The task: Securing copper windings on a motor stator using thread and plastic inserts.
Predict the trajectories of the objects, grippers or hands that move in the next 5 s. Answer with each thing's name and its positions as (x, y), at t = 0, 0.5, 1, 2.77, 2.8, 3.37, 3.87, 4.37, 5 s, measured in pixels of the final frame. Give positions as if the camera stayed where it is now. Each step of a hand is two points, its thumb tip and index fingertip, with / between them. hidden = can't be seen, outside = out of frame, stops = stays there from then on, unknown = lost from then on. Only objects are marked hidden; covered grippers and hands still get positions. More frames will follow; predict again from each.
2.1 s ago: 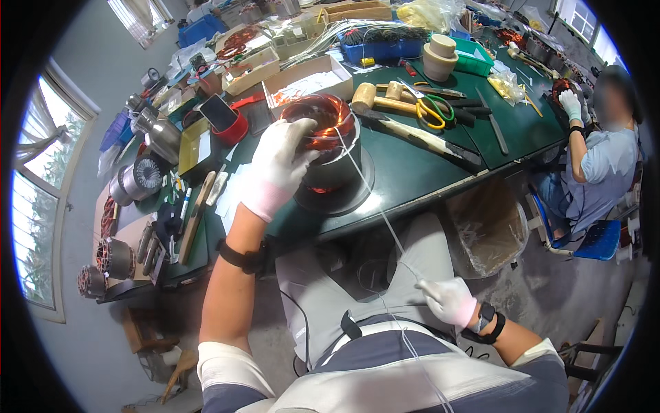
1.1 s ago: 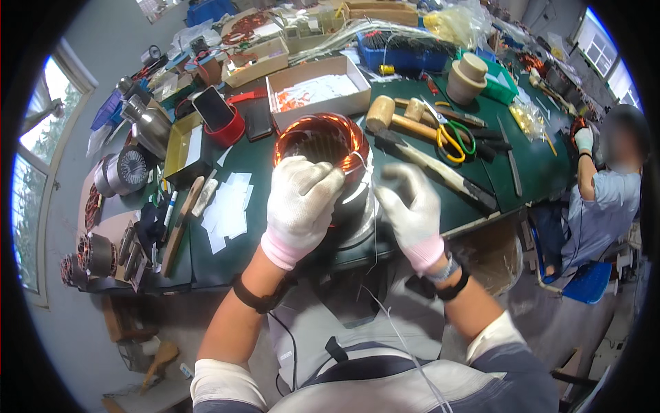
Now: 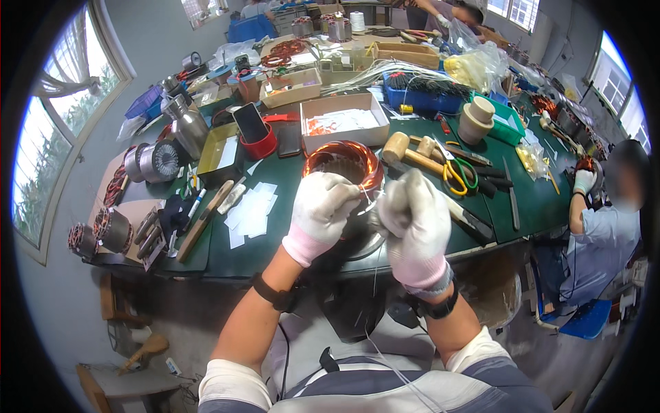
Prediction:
white binding thread: (371, 204) (372, 211) (400, 226) (375, 212) (376, 209) (406, 251) (387, 274) (393, 254) (371, 240)
motor stator with copper windings: (343, 184) (352, 180) (361, 188) (348, 193) (349, 192) (354, 188) (352, 199) (346, 193) (342, 196)
left hand: (352, 204)/(357, 194) (362, 195)/(358, 178) (348, 196)/(349, 178) (346, 210)/(359, 176) (348, 210)/(361, 177) (338, 212)/(354, 184) (329, 198)/(343, 168) (318, 190)/(334, 160) (307, 197)/(327, 167)
right hand: (414, 170)/(397, 203) (356, 242)/(355, 242) (466, 412)/(434, 401) (397, 225)/(391, 210) (406, 220)/(399, 207) (491, 369)/(492, 365) (426, 344)/(419, 336) (506, 337)/(509, 332) (370, 174)/(369, 167)

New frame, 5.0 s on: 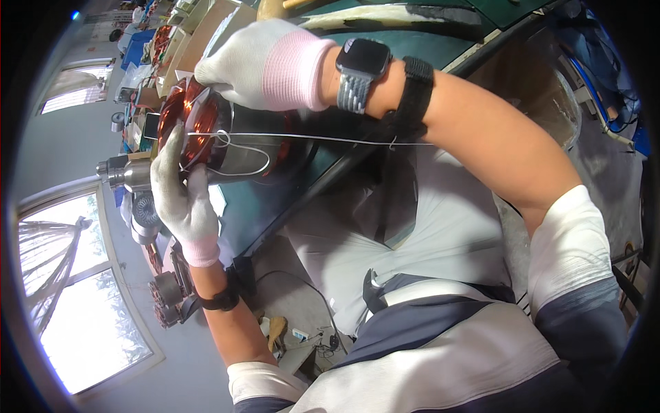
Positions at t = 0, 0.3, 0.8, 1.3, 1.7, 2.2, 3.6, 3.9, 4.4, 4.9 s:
white binding thread: (304, 137) (298, 126) (293, 168) (242, 162) (218, 166) (226, 159) (270, 195) (255, 132) (226, 163) (392, 106)
motor stator with copper windings: (222, 129) (219, 119) (204, 127) (195, 131) (188, 126) (201, 129) (194, 145) (196, 128) (202, 132) (198, 146)
left hand: (190, 168)/(171, 131) (190, 156)/(180, 116) (213, 153)/(188, 119) (221, 157)/(196, 120) (227, 156)/(200, 124) (231, 153)/(206, 126) (196, 142)/(120, 125) (216, 143)/(189, 109) (219, 145)/(199, 117) (222, 149)/(199, 125)
right hand: (220, 83)/(220, 75) (223, 73)/(215, 68) (392, 212)/(378, 201) (278, 202)/(272, 206) (197, 166)/(215, 191) (222, 193)/(240, 204) (164, 168)/(152, 119) (297, 137)/(291, 135) (182, 184)/(173, 164) (593, 234)/(590, 226)

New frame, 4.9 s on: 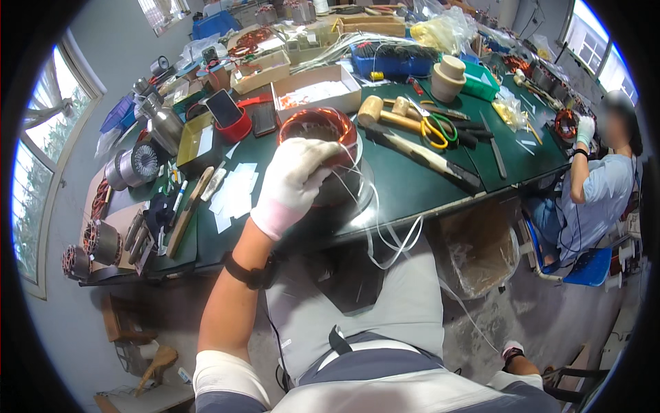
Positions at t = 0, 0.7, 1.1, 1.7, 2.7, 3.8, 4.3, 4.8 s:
white binding thread: (376, 217) (397, 211) (406, 227) (377, 206) (360, 190) (365, 180) (406, 226) (356, 204)
motor stator with copper windings: (320, 152) (334, 145) (328, 147) (338, 143) (334, 141) (339, 143) (340, 173) (338, 153)
left hand: (331, 169)/(350, 145) (334, 169)/(354, 144) (326, 171)/(350, 146) (332, 169)/(351, 145) (336, 170)/(349, 154) (350, 167)/(347, 146) (327, 157)/(328, 130) (329, 162)/(329, 138)
right hand: (488, 344)/(485, 339) (461, 285)/(456, 285) (477, 272)/(476, 263) (414, 244)/(406, 229) (371, 233)/(353, 247) (372, 206)/(366, 211) (367, 142)/(356, 132) (408, 190)/(403, 169)

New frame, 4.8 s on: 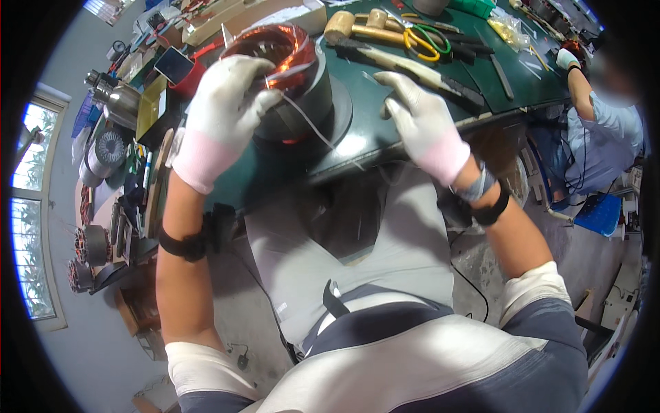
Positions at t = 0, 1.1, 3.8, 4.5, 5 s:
white binding thread: (320, 134) (318, 131) (317, 111) (315, 102) (316, 114)
left hand: (272, 94)/(266, 67) (269, 92)/(254, 23) (289, 101)/(300, 77) (300, 116)/(295, 87) (318, 88)/(298, 83)
right hand: (390, 106)/(379, 81) (290, 68)/(283, 71) (337, 146)/(323, 151) (338, 82)/(327, 121) (305, 123)/(309, 144)

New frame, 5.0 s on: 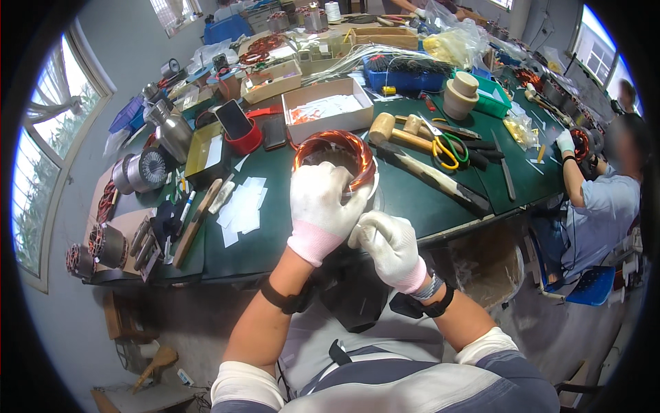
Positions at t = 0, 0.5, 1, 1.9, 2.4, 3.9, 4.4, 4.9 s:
white binding thread: (361, 217) (357, 216) (359, 221) (341, 198) (369, 207) (359, 212) (424, 256) (360, 204)
thin metal lacing needle: (399, 196) (392, 192) (385, 188) hidden hidden hidden hidden hidden
left hand: (362, 193)/(349, 186) (349, 201)/(348, 180) (335, 199)/(339, 176) (331, 193)/(333, 139) (337, 198)/(341, 160) (329, 198)/(339, 168) (337, 202)/(350, 170) (336, 199)/(348, 172)
right hand: (358, 228)/(354, 240) (341, 254)/(340, 247) (383, 218)/(384, 204) (349, 188)/(344, 179) (392, 223)/(383, 191) (366, 242)/(354, 241) (511, 336)/(511, 338) (372, 231)/(361, 227)

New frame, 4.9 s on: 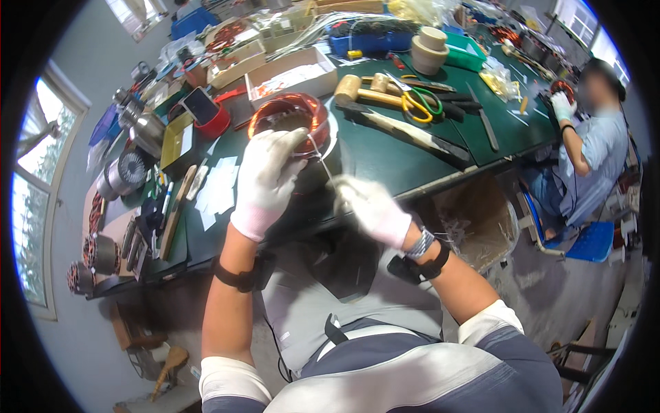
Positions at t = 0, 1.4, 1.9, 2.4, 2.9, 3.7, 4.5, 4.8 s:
white binding thread: (324, 165) (348, 192) (319, 208) (326, 205) (331, 164) (371, 222) (389, 192) (349, 188)
motor stator with copper windings: (292, 137) (305, 144) (295, 139) (295, 143) (294, 139) (288, 141) (302, 141) (292, 140)
left hand: (298, 163)/(304, 132) (291, 158)/(289, 138) (290, 161)/(295, 130) (289, 152)/(277, 95) (294, 164)/(297, 130) (291, 169)/(298, 138) (277, 159)/(289, 135) (282, 166)/(294, 141)
right hand: (342, 193)/(331, 190) (377, 171)/(370, 153) (315, 174)/(316, 162) (303, 145)/(298, 135) (340, 179)/(337, 152) (478, 259)/(478, 254) (498, 246)/(495, 243) (390, 182)/(381, 160)

